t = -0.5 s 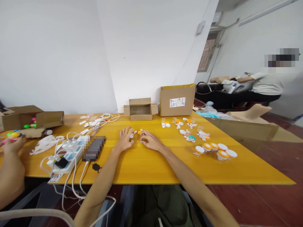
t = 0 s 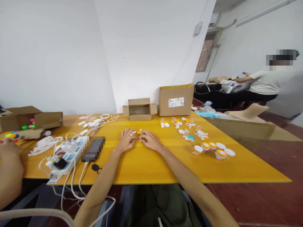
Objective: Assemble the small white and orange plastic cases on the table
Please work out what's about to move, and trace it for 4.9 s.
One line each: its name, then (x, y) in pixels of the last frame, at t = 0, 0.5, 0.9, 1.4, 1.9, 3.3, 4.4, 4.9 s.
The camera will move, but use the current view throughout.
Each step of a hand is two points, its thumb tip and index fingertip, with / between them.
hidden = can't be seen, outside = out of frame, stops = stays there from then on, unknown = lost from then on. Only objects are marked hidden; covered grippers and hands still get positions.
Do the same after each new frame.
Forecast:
orange round plastic disc: (139, 132) (139, 132) (139, 132) (139, 132) (139, 132) (139, 134) (146, 141) (145, 142)
left hand: (133, 141)/(138, 141) (133, 140)/(136, 140) (132, 140)/(137, 138) (132, 138)/(135, 132) stops
right hand: (140, 140)/(139, 141) (140, 140)/(138, 142) (138, 143)/(137, 144) (147, 135)/(143, 133) (143, 134)/(139, 132) (136, 135)/(135, 133) (143, 137)/(141, 138) (139, 133)/(133, 131)

